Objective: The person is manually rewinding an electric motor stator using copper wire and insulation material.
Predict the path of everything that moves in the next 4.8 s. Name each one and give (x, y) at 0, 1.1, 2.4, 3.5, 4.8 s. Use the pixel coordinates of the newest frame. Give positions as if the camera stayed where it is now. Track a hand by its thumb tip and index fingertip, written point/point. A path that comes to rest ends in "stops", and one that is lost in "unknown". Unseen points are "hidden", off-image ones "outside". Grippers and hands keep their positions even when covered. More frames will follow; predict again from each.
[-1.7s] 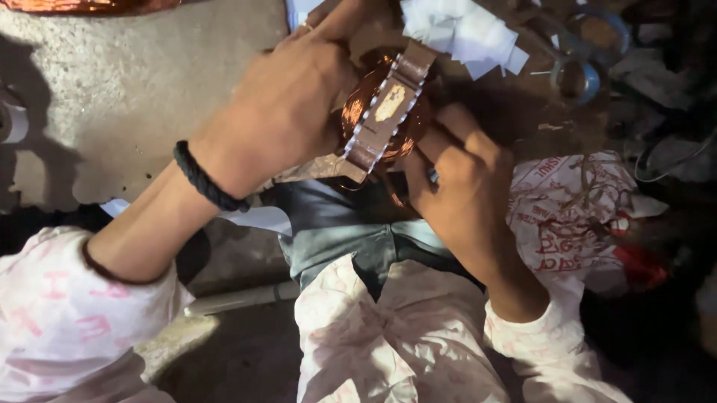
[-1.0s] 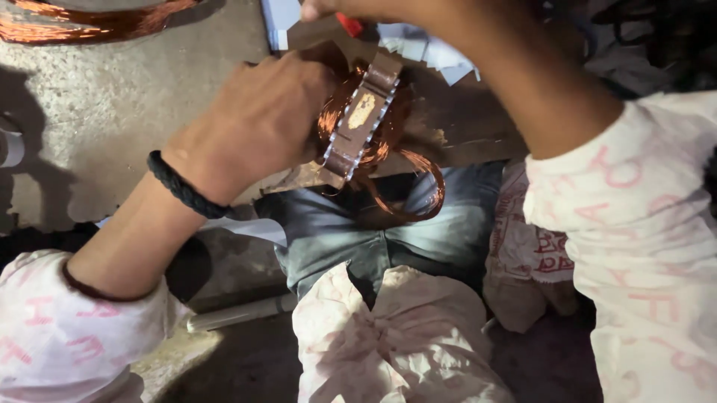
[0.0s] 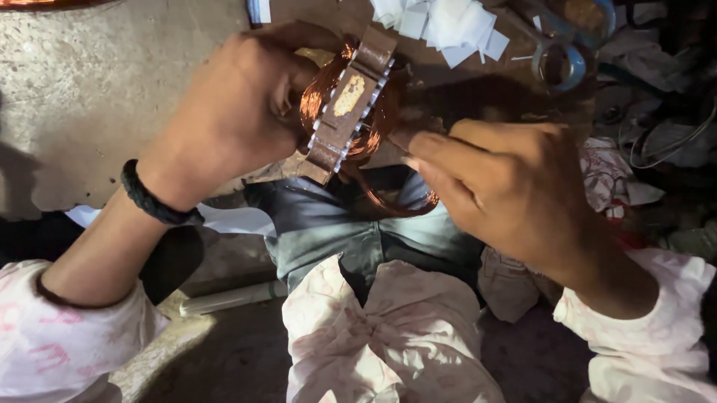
motor stator with copper windings: (348, 104) (343, 100) (346, 101) (343, 108) (340, 91)
left hand: (308, 124)/(324, 95) (319, 125)/(339, 90) (301, 116)/(313, 90) (291, 121)/(324, 99) (315, 113)/(334, 81)
right hand: (413, 166)/(416, 148) (429, 167)/(422, 149) (424, 138)/(421, 140) (429, 150)/(423, 149) (440, 157)/(435, 151)

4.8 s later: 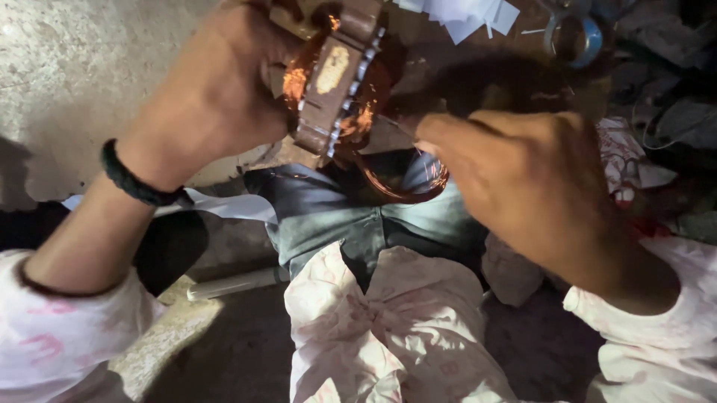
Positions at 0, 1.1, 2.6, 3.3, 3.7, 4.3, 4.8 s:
motor stator with copper windings: (334, 78) (343, 90) (340, 81) (327, 94) (338, 91) (337, 85) (352, 81)
red-handled screwdriver: (412, 132) (396, 123) hidden (407, 133) (426, 130) (449, 127) outside
small copper wire coil loop: (403, 168) (402, 179) (407, 174) (403, 181) (397, 186) (406, 163) (409, 156)
left hand: (309, 102)/(328, 68) (309, 120)/(328, 88) (298, 106)/(305, 82) (314, 124)/(321, 87) (305, 116)/(311, 89) (290, 113)/(289, 91) (288, 105)/(292, 91)
right hand: (439, 147)/(435, 140) (423, 166)/(428, 150) (432, 136)/(432, 137) (438, 169)/(429, 156) (437, 148)/(416, 138) (465, 152)/(451, 127) (447, 48)/(445, 39)

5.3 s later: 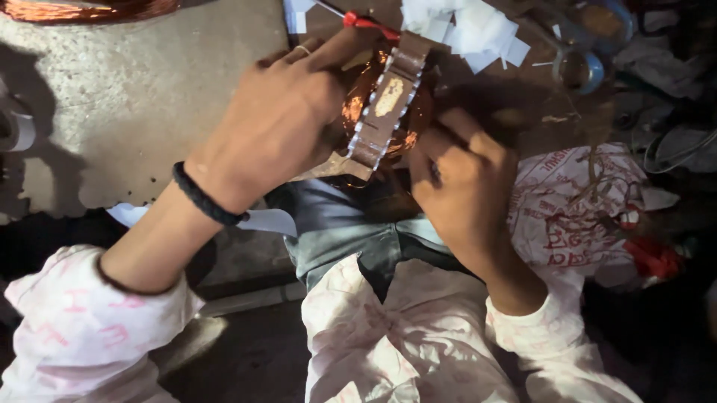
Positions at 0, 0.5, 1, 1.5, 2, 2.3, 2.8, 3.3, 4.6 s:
small copper wire coil loop: (401, 193) (411, 189) (410, 188) (402, 188) (401, 186) (406, 189) (404, 189) (406, 185) (420, 188)
left hand: (333, 118)/(344, 90) (352, 115)/(380, 93) (349, 118)/(372, 92) (348, 110)/(374, 86) (346, 122)/(362, 99) (344, 114)/(352, 83) (335, 113)/(350, 82) (333, 123)/(349, 84) (331, 127)/(342, 91)
right hand: (419, 149)/(422, 144) (415, 149)/(437, 148) (419, 139)/(417, 134) (419, 156)/(417, 149) (425, 173)/(423, 164) (399, 159)/(401, 140) (393, 161)/(394, 140) (396, 159)/(395, 135) (424, 144)/(436, 131)

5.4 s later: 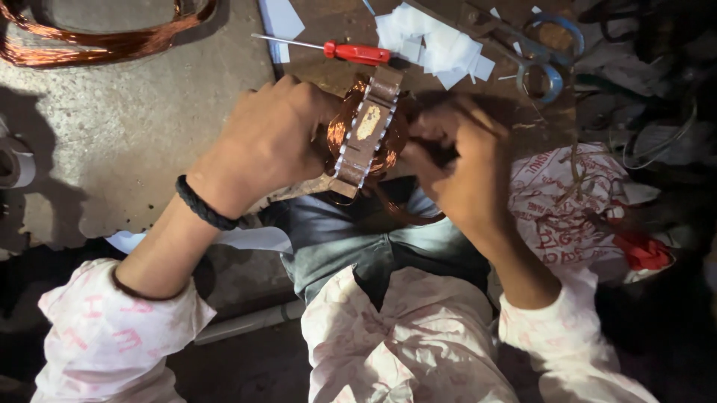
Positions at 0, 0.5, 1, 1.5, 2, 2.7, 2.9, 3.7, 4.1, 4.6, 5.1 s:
motor stator with copper windings: (366, 130) (366, 128) (373, 123) (351, 148) (340, 158) (358, 155) (360, 152) (351, 155) (341, 152) (352, 158) (343, 152)
small copper wire coil loop: (406, 201) (396, 195) (400, 186) (421, 126) (419, 134) (427, 129) (426, 123) (421, 118) (421, 114) (424, 113) (427, 113)
left hand: (319, 152)/(336, 120) (318, 149)/(336, 127) (322, 141)/(330, 134) (342, 140)/(323, 115) (345, 147)/(329, 120) (353, 150)/(333, 132) (337, 150)/(328, 134) (318, 159)/(325, 130) (321, 160)/(318, 139) (321, 165)/(328, 134) (310, 162)/(315, 139)
right hand: (407, 147)/(423, 129) (413, 167)/(404, 158) (403, 172)/(396, 141) (339, 217)/(343, 175) (464, 91)/(452, 68) (414, 123)/(411, 142) (434, 110)/(438, 137) (383, 142)/(390, 138) (392, 142)/(386, 121) (405, 175)/(405, 167) (405, 156)/(401, 132)

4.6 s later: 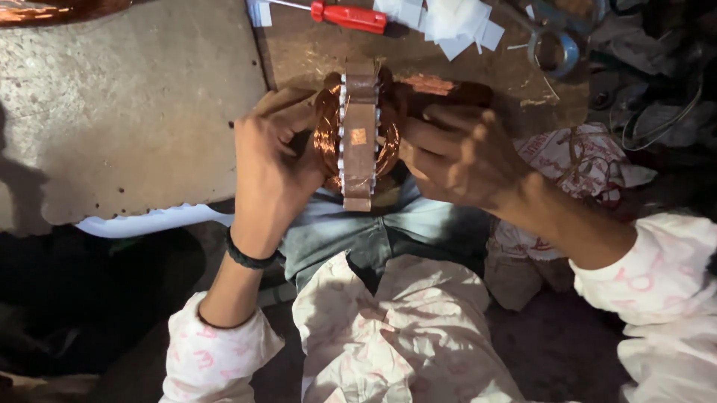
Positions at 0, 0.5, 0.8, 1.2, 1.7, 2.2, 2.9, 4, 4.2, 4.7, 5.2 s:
motor stator with copper windings: (357, 137) (349, 132) (350, 135) (347, 137) (336, 122) (332, 134) (347, 153) (351, 122) (352, 120) (353, 127) (348, 137)
small copper wire coil loop: (443, 90) (445, 89) (441, 91) (437, 90) (443, 73) (438, 88) (437, 115) (451, 81) (450, 80) (439, 97) (431, 87)
left hand: (325, 147)/(334, 111) (311, 142)/(318, 117) (314, 143)/(325, 114) (314, 139)/(324, 111) (288, 146)/(291, 145) (290, 164)/(286, 156) (318, 189)/(318, 153) (373, 188)/(330, 129) (309, 120)/(307, 96) (346, 116)/(327, 103) (325, 139)/(327, 108)
right hand: (412, 154)/(414, 147) (418, 138)/(416, 112) (401, 121)/(401, 99) (403, 133)/(401, 110) (393, 131)/(391, 119) (395, 138)/(395, 125) (408, 174)/(404, 159) (475, 112)/(466, 68) (463, 145)/(459, 126) (421, 75)/(425, 108) (436, 132)/(431, 124)

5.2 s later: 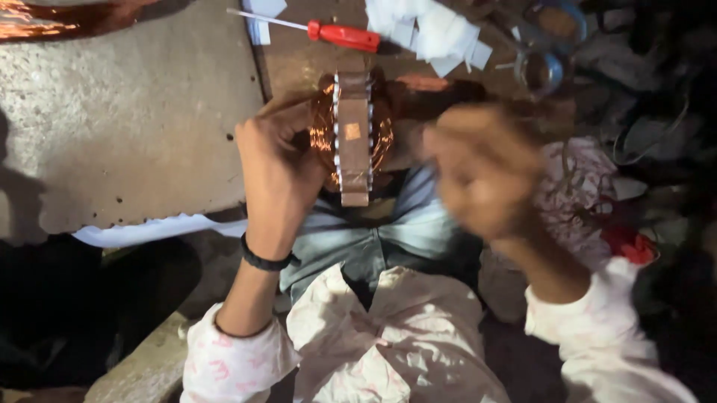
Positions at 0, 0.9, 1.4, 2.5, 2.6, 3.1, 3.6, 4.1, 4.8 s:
motor stator with copper windings: (353, 135) (355, 128) (357, 117) (357, 119) (356, 119) (351, 123) (363, 128) (368, 126) (375, 132)
small copper wire coil loop: (435, 86) (446, 82) (454, 82) (461, 82) (460, 82) (447, 118) (415, 123) hidden hidden
left hand: (330, 138)/(333, 108) (326, 133)/(333, 114) (337, 124)/(339, 111) (353, 117)/(340, 107) (352, 117)/(339, 108) (352, 118)/(342, 105) (360, 118)/(351, 96) (353, 163)/(354, 148) (320, 139)/(337, 131)
right hand: (440, 129)/(434, 122) (473, 138)/(457, 83) (484, 109)/(485, 75) (489, 102)/(481, 82) (491, 90)/(482, 65) (444, 134)/(444, 125) (417, 163)/(405, 154) (413, 161)/(411, 150) (416, 133)/(405, 126)

